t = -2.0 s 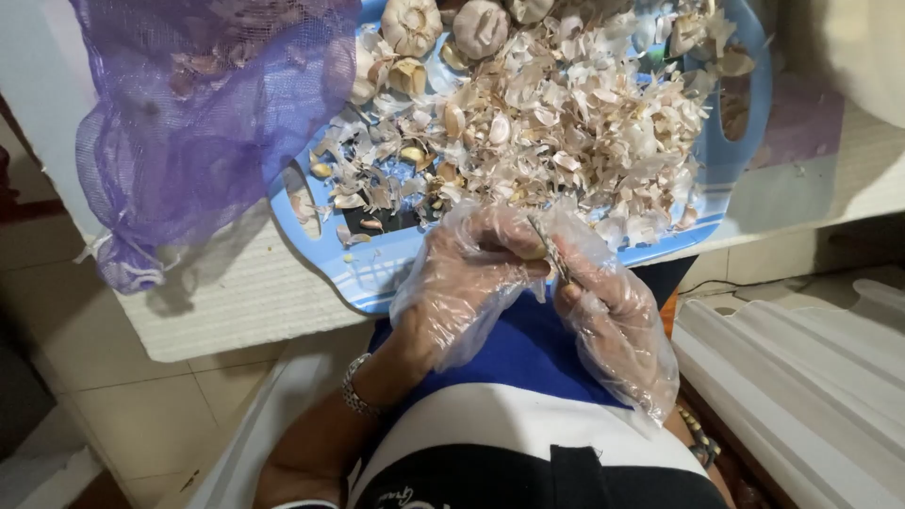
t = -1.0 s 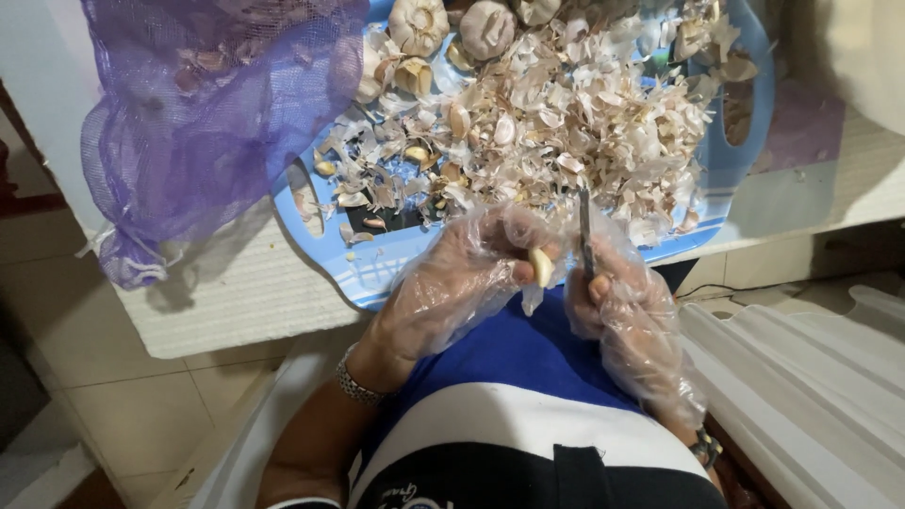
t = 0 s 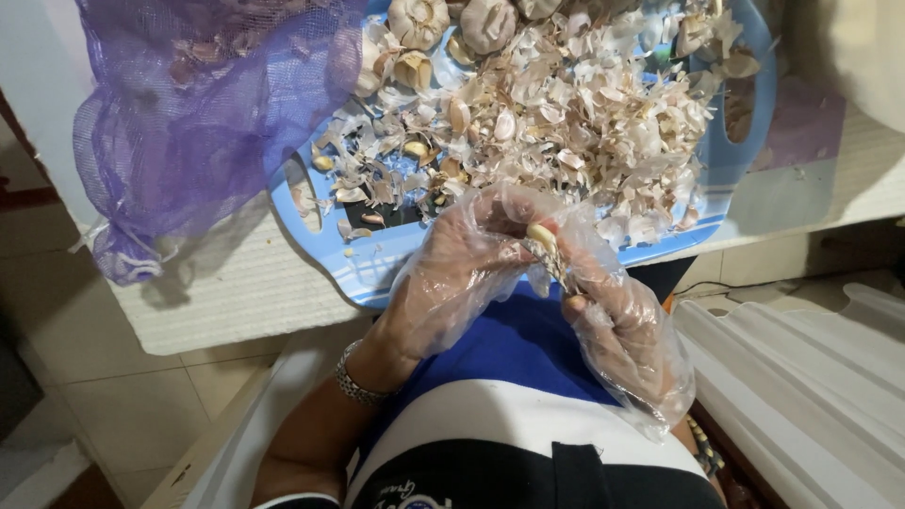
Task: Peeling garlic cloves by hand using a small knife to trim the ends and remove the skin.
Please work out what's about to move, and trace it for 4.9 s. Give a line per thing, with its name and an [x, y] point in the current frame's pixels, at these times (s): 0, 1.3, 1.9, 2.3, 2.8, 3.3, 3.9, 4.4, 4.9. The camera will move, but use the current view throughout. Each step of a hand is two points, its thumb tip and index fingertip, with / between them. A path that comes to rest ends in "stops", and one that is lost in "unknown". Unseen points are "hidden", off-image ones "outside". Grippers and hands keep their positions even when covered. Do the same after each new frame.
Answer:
small knife: [561, 276] [579, 255] [569, 278] [567, 276] [560, 263] [563, 278] [571, 263] [564, 287] [568, 277]
pale garlic clove: [542, 238] [541, 256] [539, 248] [541, 250] [543, 263] stops
left hand: [546, 254]/[545, 224] [480, 277]/[550, 234] [535, 244]/[550, 238] [521, 245]/[537, 219] [531, 241]/[537, 227] [540, 250]/[533, 232] [428, 287]/[530, 233] [502, 267]/[524, 225] [396, 310]/[521, 234]
right hand: [570, 303]/[554, 245] [589, 284]/[550, 234] [599, 295]/[557, 252] [580, 311]/[562, 250] [581, 296]/[543, 243] [583, 303]/[550, 247] [585, 291]/[547, 253] [602, 292]/[549, 262] [583, 299]/[547, 260]

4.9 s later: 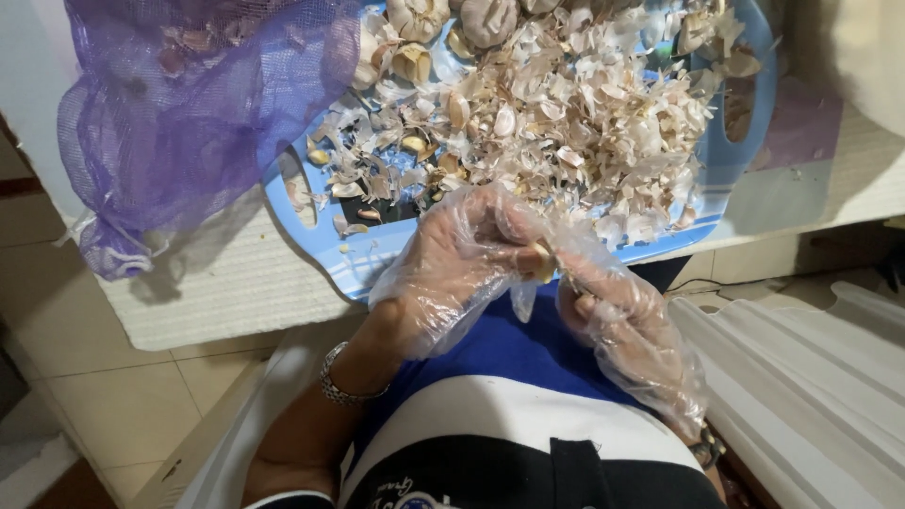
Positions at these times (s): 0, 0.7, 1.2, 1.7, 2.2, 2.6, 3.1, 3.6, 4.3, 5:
small knife: [570, 279] [587, 245] [600, 219] [563, 239] [556, 253] [556, 262] [550, 255] [552, 243] [580, 246] [574, 274]
pale garlic clove: [544, 263] [523, 257] [533, 230] [527, 220] [526, 208] [534, 217] [538, 221] [538, 222] [540, 252] [549, 264]
left hand: [401, 316]/[526, 237] [517, 258]/[540, 255] [520, 227]/[544, 211] [530, 209]/[548, 188] [524, 207]/[543, 182] [523, 208]/[539, 184] [529, 218]/[543, 197] [421, 263]/[494, 175] [537, 251]/[536, 210] [542, 261]/[540, 231]
right hand: [585, 301]/[548, 262] [584, 263]/[576, 226] [620, 277]/[614, 220] [556, 292]/[536, 257] [565, 276]/[553, 256] [572, 293]/[572, 229] [571, 293]/[556, 238] [566, 275]/[551, 222] [589, 273]/[557, 223] [580, 287]/[553, 247]

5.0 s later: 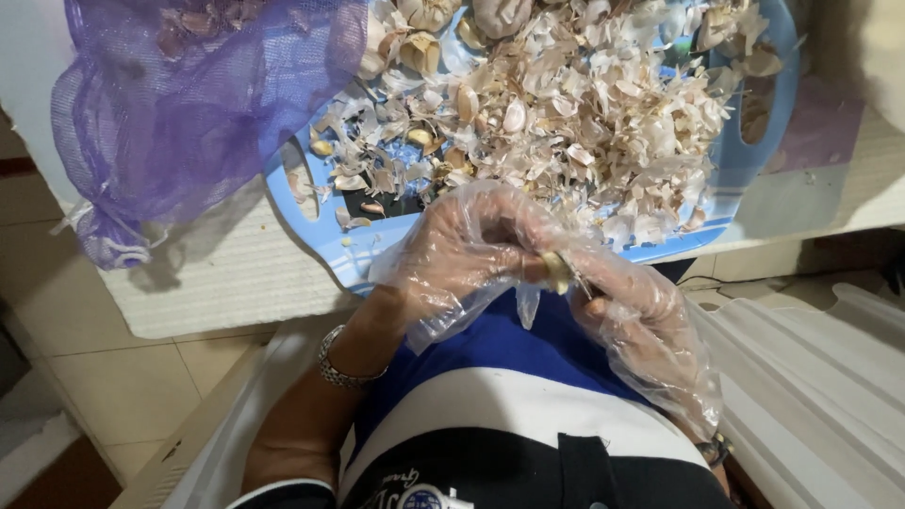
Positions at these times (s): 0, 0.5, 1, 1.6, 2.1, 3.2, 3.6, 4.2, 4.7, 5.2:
small knife: [581, 281] [599, 254] [619, 255] [584, 293] [577, 278] [627, 243] [649, 164] [587, 183] [565, 198] [504, 216]
pale garlic clove: [556, 270] [551, 289] [550, 285] [558, 268] [549, 256] hidden hidden hidden hidden hidden
yellowish garlic clove: [420, 136] [420, 136] [420, 136] [420, 136] [420, 136] [420, 136] [420, 136] [420, 136] [414, 149] [463, 186]
left hand: [549, 267]/[548, 236] [530, 297]/[550, 273] [537, 294]/[545, 250] [540, 287]/[544, 243] [531, 273]/[540, 225] [682, 145]/[716, 113] unknown
right hand: [587, 296]/[560, 253] [606, 280]/[574, 257] [621, 283]/[600, 238] [622, 307]/[599, 251] [586, 301]/[561, 255] [625, 235]/[619, 224] [629, 216]/[626, 245] [597, 194]/[587, 169] [569, 211]/[555, 171] [521, 250]/[500, 175]

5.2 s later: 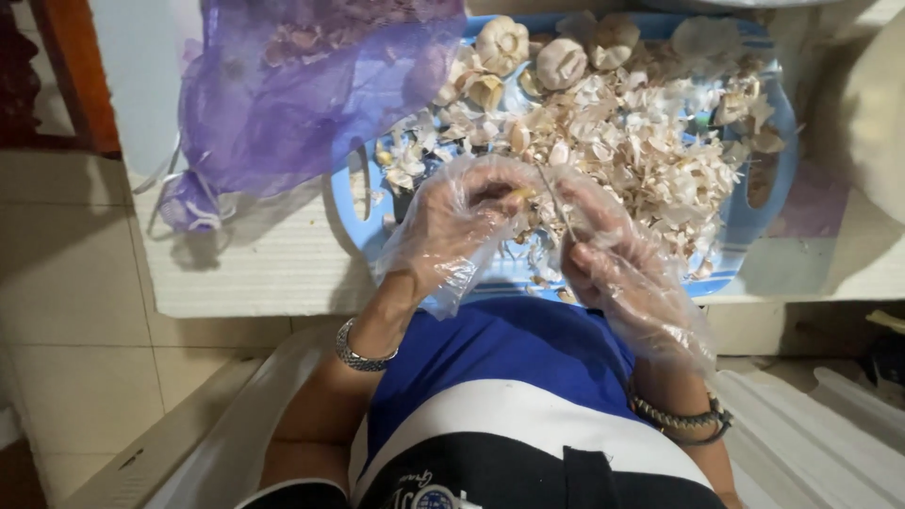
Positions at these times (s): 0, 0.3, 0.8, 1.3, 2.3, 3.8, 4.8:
small knife: [563, 218] [578, 219] [581, 215] [611, 213] [589, 237] [642, 222] [586, 255]
yellowish garlic clove: [523, 192] [550, 200] [562, 192] [568, 205] [566, 217] [552, 256] [579, 223]
left hand: [533, 207]/[538, 182] [550, 210]/[557, 186] [455, 311]/[518, 177] [579, 207]/[585, 180] [498, 237]/[527, 175] [515, 236]/[539, 229] [486, 226]/[534, 190]
right hand: [576, 248]/[563, 183] [585, 242]/[565, 219] [591, 245]/[577, 196] [610, 242]/[597, 196] [598, 263]/[572, 208] [640, 246]/[620, 208] [592, 279]/[576, 225]

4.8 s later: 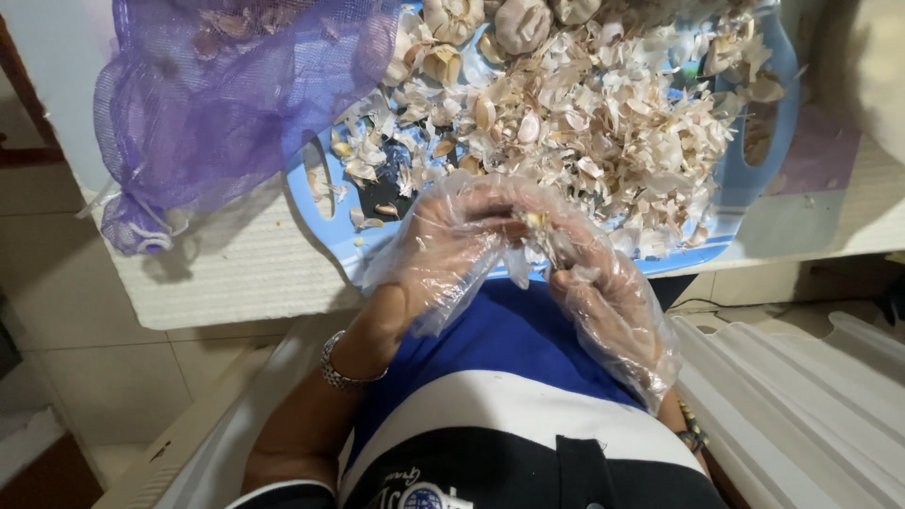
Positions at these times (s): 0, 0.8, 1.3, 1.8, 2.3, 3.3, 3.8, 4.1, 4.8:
small knife: [550, 249] [565, 233] [544, 243] [577, 229] [565, 250] [563, 234] [571, 239] [591, 217] [632, 233]
yellowish garlic clove: [533, 221] [540, 229] [532, 212] [545, 235] [549, 227] [543, 218] [541, 225] stops
left hand: [424, 238]/[483, 186] [539, 221]/[537, 198] [553, 216]/[535, 201] [543, 231]/[538, 211] [548, 221]/[545, 204] [541, 218]/[543, 188] [548, 241]/[543, 190] [543, 245]/[531, 186] [529, 225]/[536, 175]
right hand: [557, 276]/[539, 216] [564, 258]/[537, 235] [549, 271]/[537, 218] [580, 257]/[554, 261] [567, 280]/[550, 234] [569, 259]/[548, 220] [576, 264]/[557, 225] [596, 247]/[586, 204] [626, 258]/[610, 206]

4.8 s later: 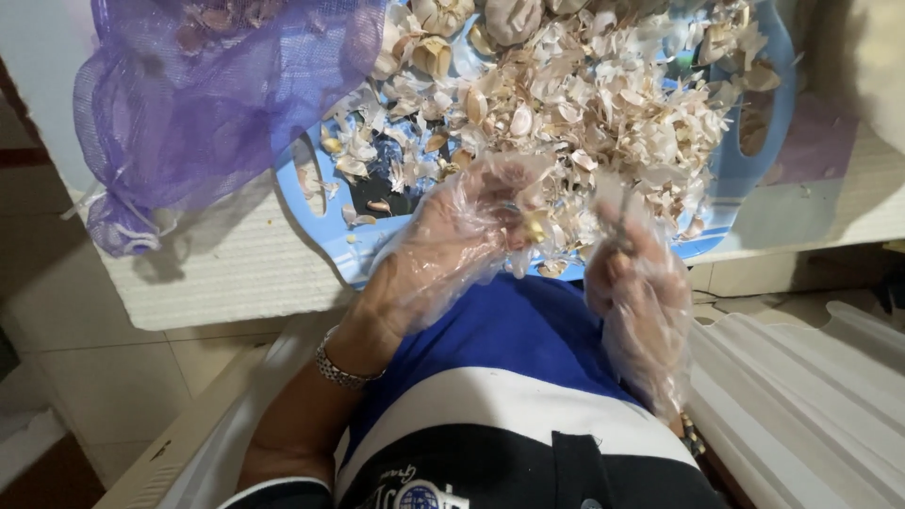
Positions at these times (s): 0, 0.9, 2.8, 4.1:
small knife: [622, 229] [566, 255] hidden [580, 170]
yellowish garlic clove: [533, 226] [550, 218] hidden hidden
left hand: [517, 222]/[525, 171] [532, 245]/[539, 196] [462, 132]/[470, 105] [367, 164]/[354, 153]
right hand: [616, 254]/[600, 201] [581, 228]/[576, 179] outside [587, 175]/[567, 189]

